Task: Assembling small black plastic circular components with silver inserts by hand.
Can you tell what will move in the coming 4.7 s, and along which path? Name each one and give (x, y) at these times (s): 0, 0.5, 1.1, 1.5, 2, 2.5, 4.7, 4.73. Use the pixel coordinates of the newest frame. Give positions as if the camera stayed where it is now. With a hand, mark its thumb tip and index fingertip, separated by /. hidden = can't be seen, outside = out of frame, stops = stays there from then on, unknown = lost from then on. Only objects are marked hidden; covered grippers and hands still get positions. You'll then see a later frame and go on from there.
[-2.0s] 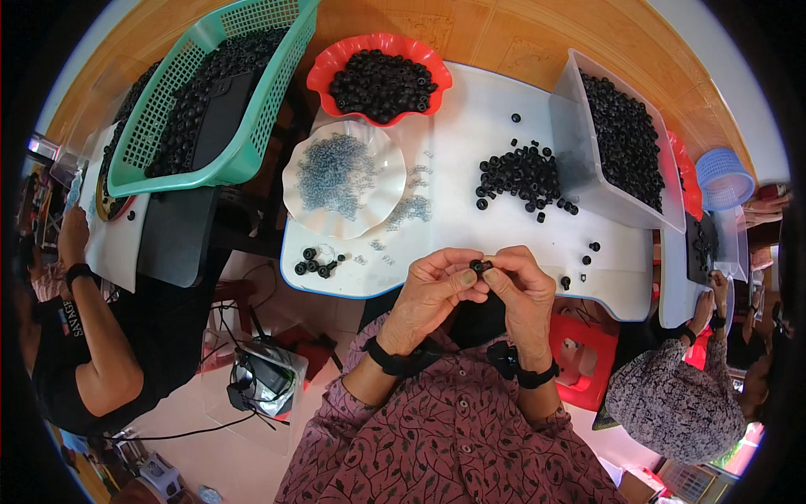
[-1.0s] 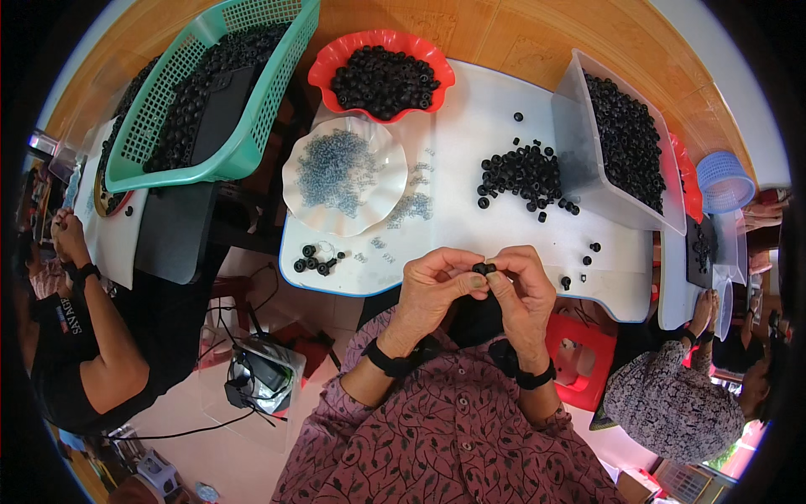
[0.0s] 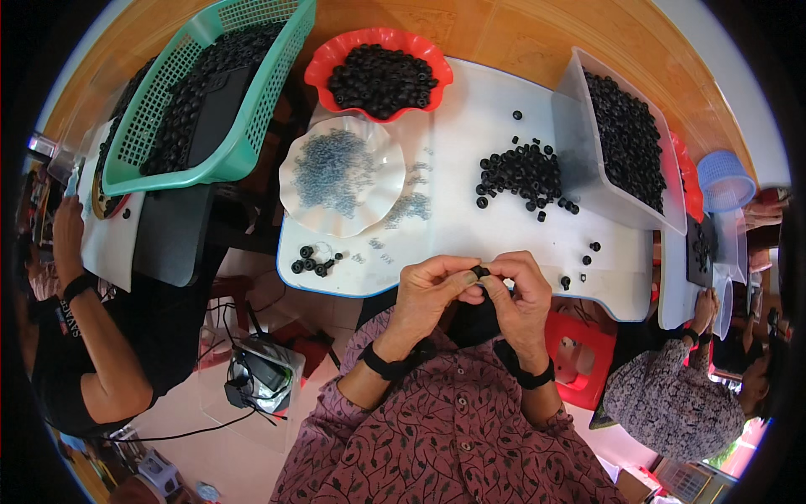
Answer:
black round plastic cap: (479, 271) (476, 272) (473, 274) (469, 272) (465, 271) (465, 273) (490, 299) (490, 300)
left hand: (468, 274)/(476, 261) (470, 277)/(471, 262) (468, 276)/(472, 262) (462, 281)/(468, 262) (461, 284)/(469, 262) (461, 281)/(470, 262) (488, 308)/(502, 290) (487, 308)/(501, 291)
right hand: (488, 277)/(491, 266) (481, 281)/(481, 272) (459, 279)/(466, 252) (443, 281)/(453, 252) (438, 286)/(452, 248) (435, 289)/(449, 247) (464, 324)/(497, 263) (464, 325)/(498, 262)

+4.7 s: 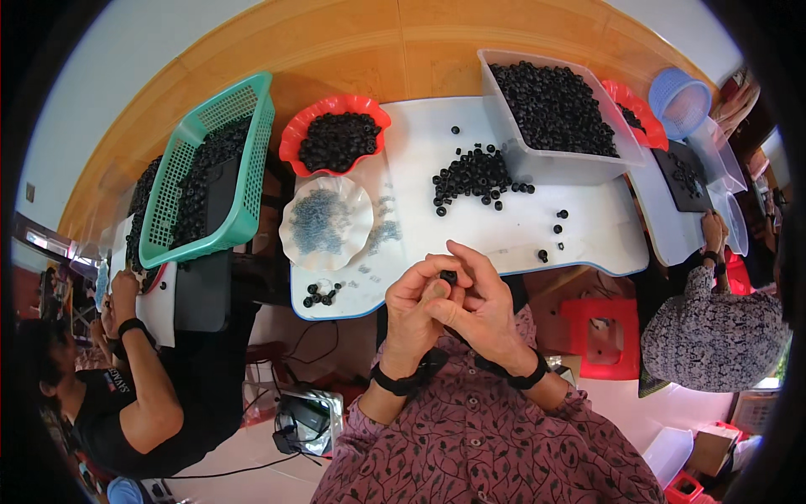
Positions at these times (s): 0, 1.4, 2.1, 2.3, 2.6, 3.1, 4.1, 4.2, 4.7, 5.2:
black round plastic cap: (448, 277) (458, 270) (453, 267) (450, 267) (447, 267) (445, 269) (437, 265) (438, 265) (444, 269) (445, 270)
left hand: (445, 283)/(455, 267) (454, 276)/(461, 262) (447, 272)/(457, 256) (442, 269)/(454, 255) (438, 270)/(449, 254) (438, 268)/(448, 256) (428, 265)/(440, 253) (428, 264)/(440, 251) (432, 266)/(448, 255) (433, 269)/(447, 256)
right hand: (432, 303)/(449, 247) (471, 271)/(465, 260) (474, 264)/(465, 253) (474, 261)/(465, 252) (476, 261)/(466, 252) (471, 257)/(468, 248) (468, 260)/(462, 253) (467, 260)/(462, 253) (467, 264)/(460, 255) (467, 267)/(463, 259)

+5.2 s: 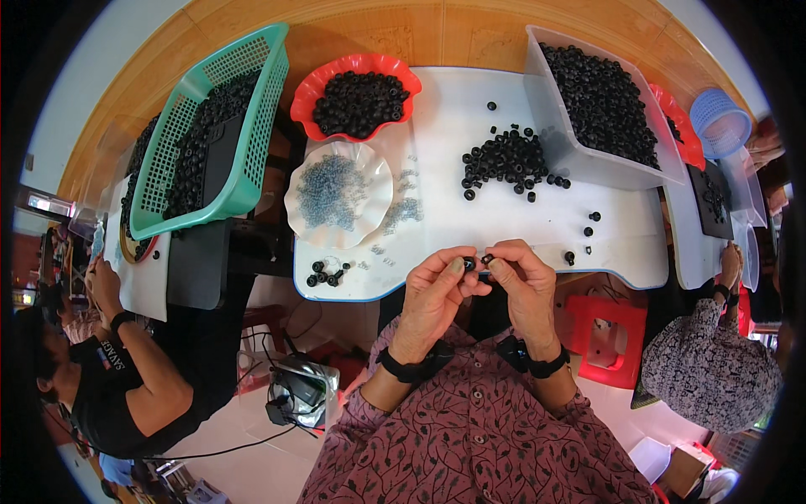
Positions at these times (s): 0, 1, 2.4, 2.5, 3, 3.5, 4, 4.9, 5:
small black plastic plug: (487, 258) (480, 263) (477, 262) (478, 262) (475, 262) stops

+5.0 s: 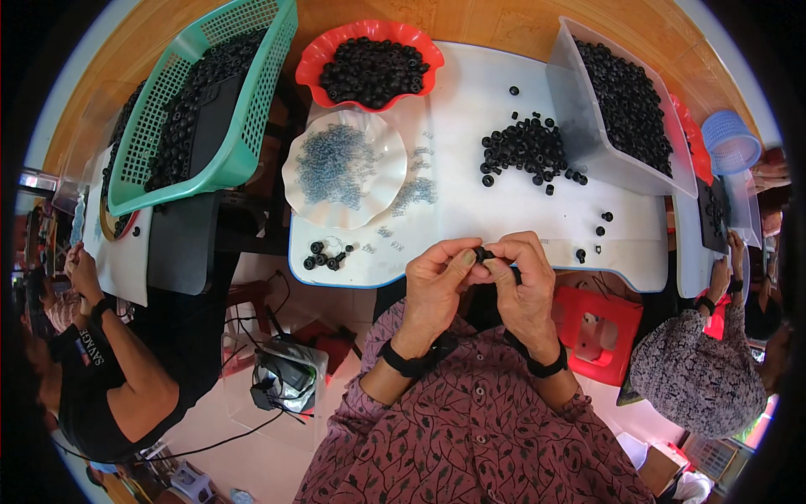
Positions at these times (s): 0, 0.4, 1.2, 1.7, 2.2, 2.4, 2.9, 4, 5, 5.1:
black round plastic cap: (480, 253) (482, 255) hidden hidden hidden (474, 257) (433, 239) hidden hidden hidden
left hand: (468, 253)/(475, 238) (469, 252)/(479, 243) (478, 260)/(479, 252) (470, 260)/(477, 248) (467, 262)/(476, 251) (463, 255)/(479, 246) (421, 226)/(441, 226) (468, 238)/(472, 233) (390, 246)/(392, 235) (393, 245)/(394, 236)
right hand: (497, 256)/(497, 248) (493, 258)/(495, 249) (486, 270)/(488, 258) (462, 264)/(470, 239) (445, 271)/(461, 240) (445, 283)/(469, 232) (497, 236)/(507, 217) (516, 218)/(518, 207) stops

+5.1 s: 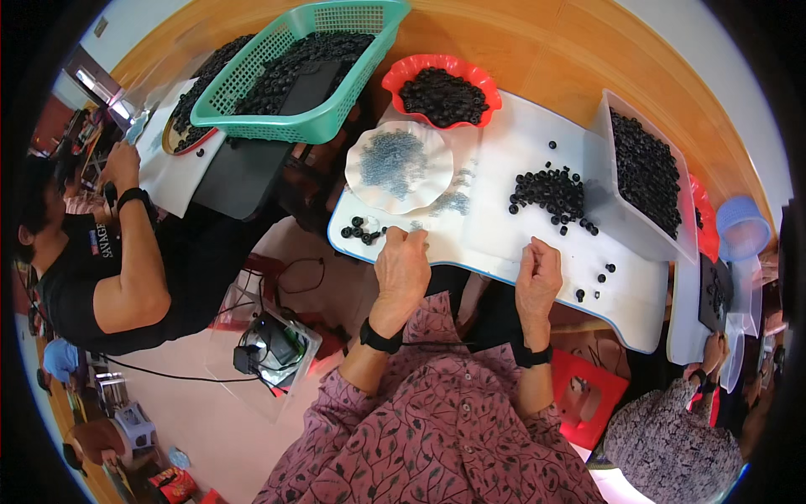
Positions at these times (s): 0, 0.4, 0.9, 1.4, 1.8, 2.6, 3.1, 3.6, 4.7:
black round plastic cap: (514, 209) (514, 209) (514, 209) (514, 209) (514, 209) (514, 209) (513, 210) hidden (487, 248)
small silver spring: hidden hidden (474, 257) (492, 270) (500, 265) (507, 265) hidden hidden (501, 257)
left hand: (421, 243)/(423, 236) (424, 242)/(421, 240) (467, 258)/(468, 251) (487, 262)/(492, 261) (490, 261)/(496, 261) (503, 255)/(506, 259) (515, 221)/(515, 205) (511, 229)/(511, 218) (477, 249)/(492, 236)
right hand: (529, 251)/(534, 242) (529, 251)/(533, 242) (494, 268)/(494, 265) (505, 269)/(496, 272) (507, 270)/(498, 273) (512, 268)/(510, 267) (538, 259)/(541, 257) (537, 257)/(542, 254) (509, 263)/(513, 260)

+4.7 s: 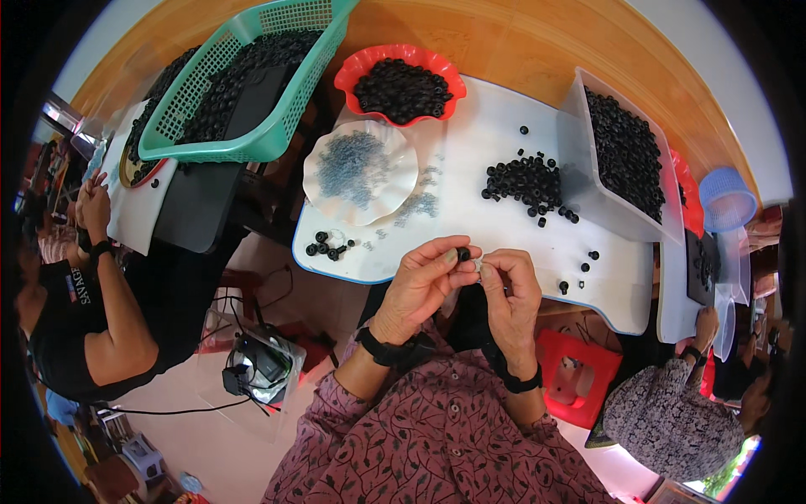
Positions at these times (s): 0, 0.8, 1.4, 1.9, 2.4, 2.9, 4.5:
black round plastic cap: (462, 253) (463, 266) (460, 273) (460, 265) stops
left hand: (451, 254)/(466, 238) (453, 263)/(466, 254) (453, 272)/(466, 265) (451, 263)/(465, 251) (450, 259)/(465, 250) (450, 258)/(465, 250) (455, 262)/(468, 244)
right hand: (487, 267)/(491, 264) (478, 272)/(481, 269) (468, 276)/(473, 276) (491, 242)/(492, 234) (501, 218)/(499, 201) (500, 216)/(498, 200) (480, 255)/(481, 241)

